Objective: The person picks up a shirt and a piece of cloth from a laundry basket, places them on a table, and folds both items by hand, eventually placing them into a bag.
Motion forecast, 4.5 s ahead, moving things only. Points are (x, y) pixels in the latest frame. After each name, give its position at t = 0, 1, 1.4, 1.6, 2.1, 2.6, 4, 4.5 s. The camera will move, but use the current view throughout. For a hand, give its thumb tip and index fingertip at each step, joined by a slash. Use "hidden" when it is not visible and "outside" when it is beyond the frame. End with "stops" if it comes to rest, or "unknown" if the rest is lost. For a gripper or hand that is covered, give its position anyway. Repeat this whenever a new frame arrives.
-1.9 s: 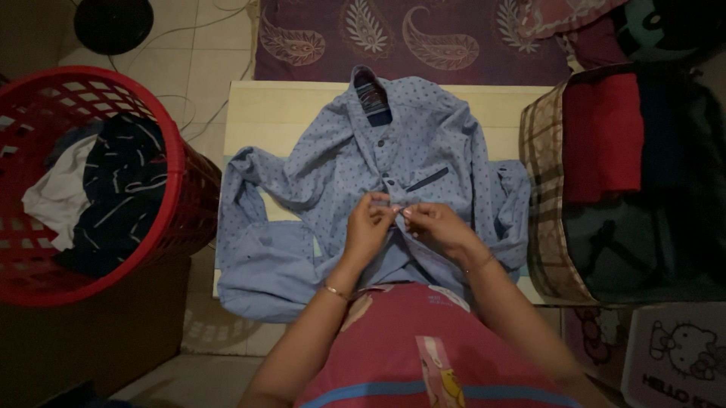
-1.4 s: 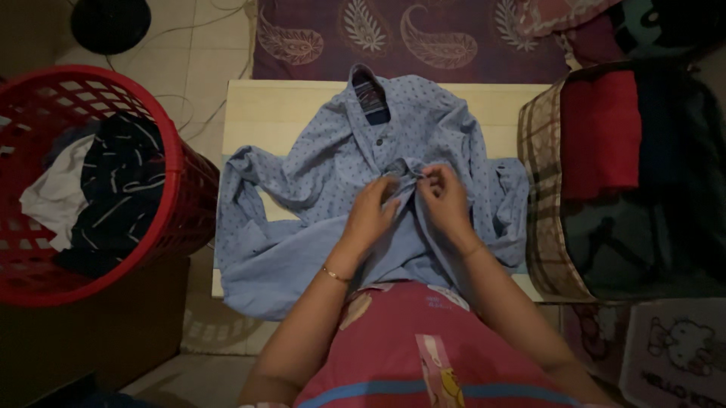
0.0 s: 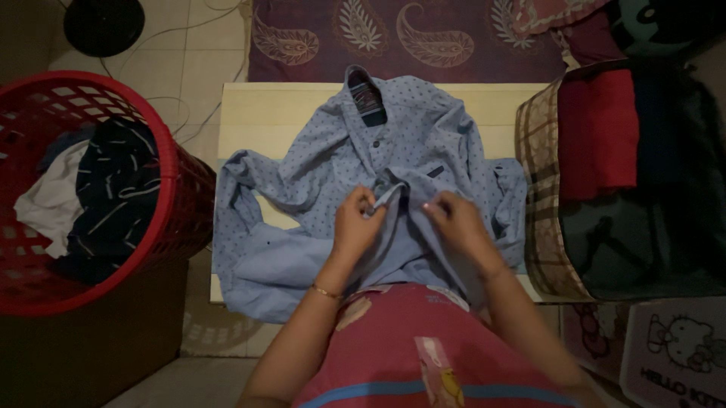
left hand: (382, 208)/(371, 207) (406, 234)/(413, 228) (412, 227)/(418, 222) (412, 229)/(415, 221) (414, 232)/(414, 224) (414, 227)/(411, 222) (354, 238)/(357, 211) (365, 264)/(375, 240)
right hand: (423, 210)/(428, 209) (425, 224)/(441, 229) (418, 230)/(435, 236) (420, 227)/(438, 237) (427, 218)/(429, 231) (423, 224)/(420, 227) (461, 159)/(463, 155) (451, 165)/(455, 156)

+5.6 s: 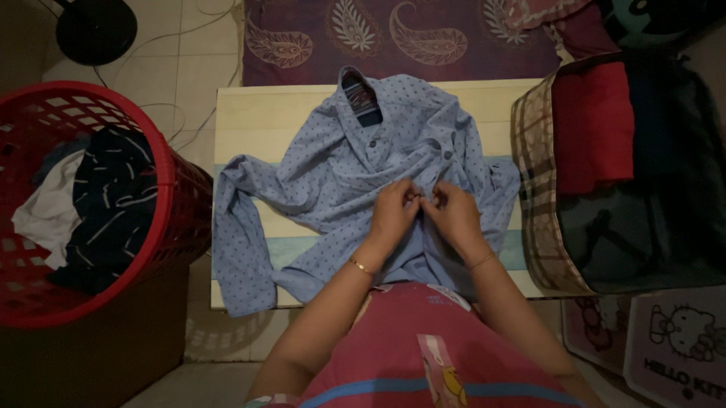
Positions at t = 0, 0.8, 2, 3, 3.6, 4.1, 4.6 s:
left hand: (418, 199)/(412, 194) (416, 201)/(413, 201) (402, 201)/(408, 188) (416, 232)/(415, 228) stops
right hand: (423, 201)/(435, 197) (425, 207)/(429, 203) (420, 225)/(432, 207) (433, 237)/(437, 233) (428, 237)/(441, 244) (426, 233)/(430, 245) (423, 239)/(423, 240)

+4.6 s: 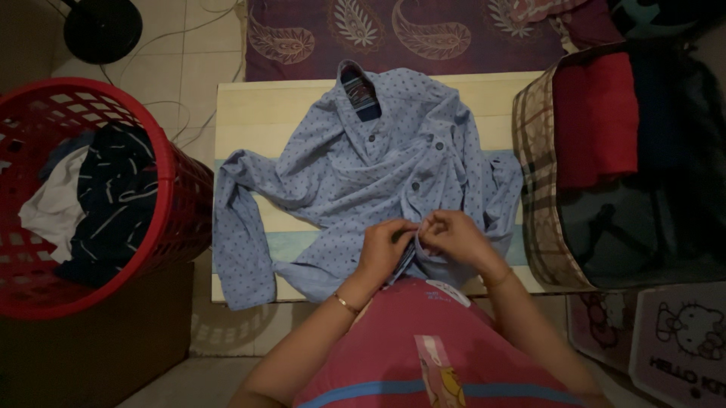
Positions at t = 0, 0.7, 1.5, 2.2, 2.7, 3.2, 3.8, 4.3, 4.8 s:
light blue dotted button-up shirt: (380, 187) (378, 186) (367, 182) (381, 189) (378, 189) (383, 192) (369, 112) (349, 33) hidden
left hand: (413, 232)/(415, 225) (403, 227)/(401, 217) (306, 143)/(297, 141) (314, 157)/(301, 157) (291, 121)/(284, 108) (290, 113)/(284, 120) (202, 19)/(182, 5) outside unknown
right hand: (423, 234)/(423, 236) (415, 227)/(415, 229) (422, 109)/(432, 95) (471, 65)/(469, 61) (462, 90)/(459, 76) (465, 85)/(468, 89) (530, 11)/outside unknown

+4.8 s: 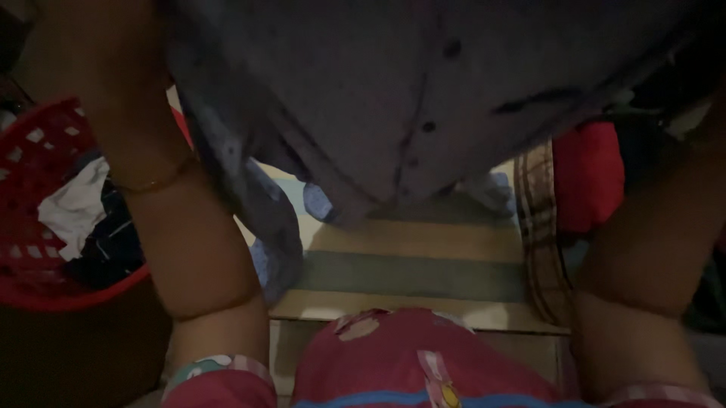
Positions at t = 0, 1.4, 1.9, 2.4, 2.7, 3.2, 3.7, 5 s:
light blue dotted button-up shirt: hidden (396, 137) (494, 207) (364, 207) (366, 221) (377, 220) (383, 223) (374, 230)

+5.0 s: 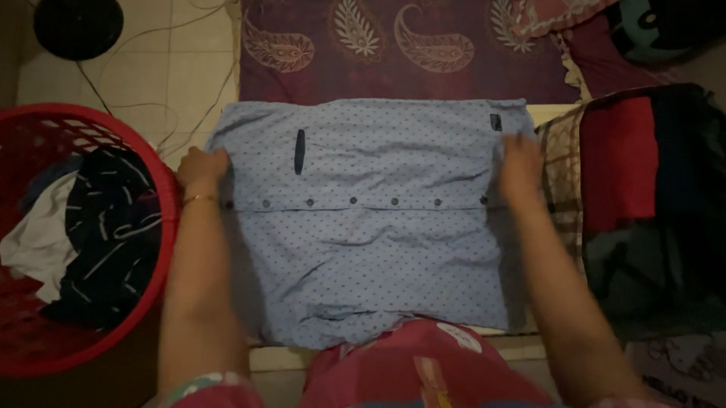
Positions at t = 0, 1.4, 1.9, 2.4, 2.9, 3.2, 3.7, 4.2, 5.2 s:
light blue dotted button-up shirt: (369, 215) (366, 205) (359, 203) stops
left hand: (216, 149)/(194, 152) (419, 205)/(422, 189) (432, 224)/(449, 200) (434, 221)/(450, 192) (433, 217)/(449, 191) (433, 219)/(455, 192) (456, 218)/(468, 195) (456, 220)/(472, 194) (454, 219)/(474, 196)
right hand: (508, 152)/(506, 140) (519, 200)/(525, 200) (509, 184)/(511, 162) (503, 138)/(510, 132) (499, 154)/(511, 132) (500, 167)/(514, 148) (483, 198)/(497, 188) (529, 165)/(517, 161) (542, 151)/(549, 136)

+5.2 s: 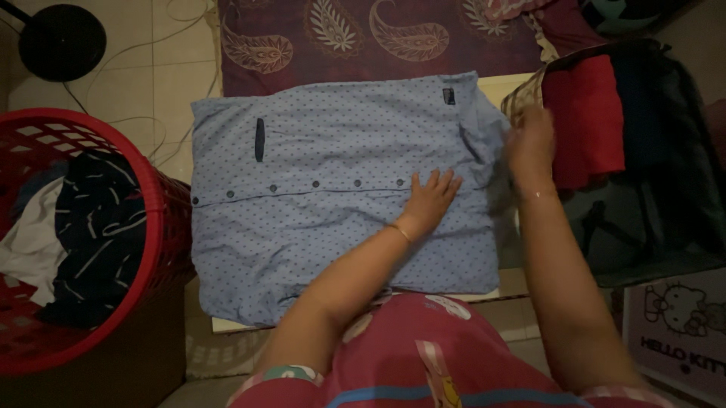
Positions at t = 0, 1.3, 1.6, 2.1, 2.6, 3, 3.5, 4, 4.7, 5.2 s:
light blue dotted button-up shirt: (343, 195) (345, 192) (342, 192) (341, 188) (344, 189) (347, 180) (350, 190) (357, 190) (351, 202) (351, 203)
left hand: (442, 200)/(460, 175) (485, 144)/(475, 103) (475, 143)/(478, 125) (475, 147)/(482, 129) (472, 156)/(481, 129) (397, 285)/(384, 252) (248, 253)/(215, 248) (222, 262)/(209, 249) (195, 142)/(175, 131) (190, 125)/(183, 132)
right hand: (520, 123)/(525, 107) (506, 210)/(485, 204) (495, 218)/(491, 204) (489, 232)/(512, 216) (505, 267)/(518, 255) (479, 231)/(480, 211) (439, 232)/(460, 200) (462, 239)/(488, 191) (456, 119)/(465, 105) (444, 80)/(442, 76)

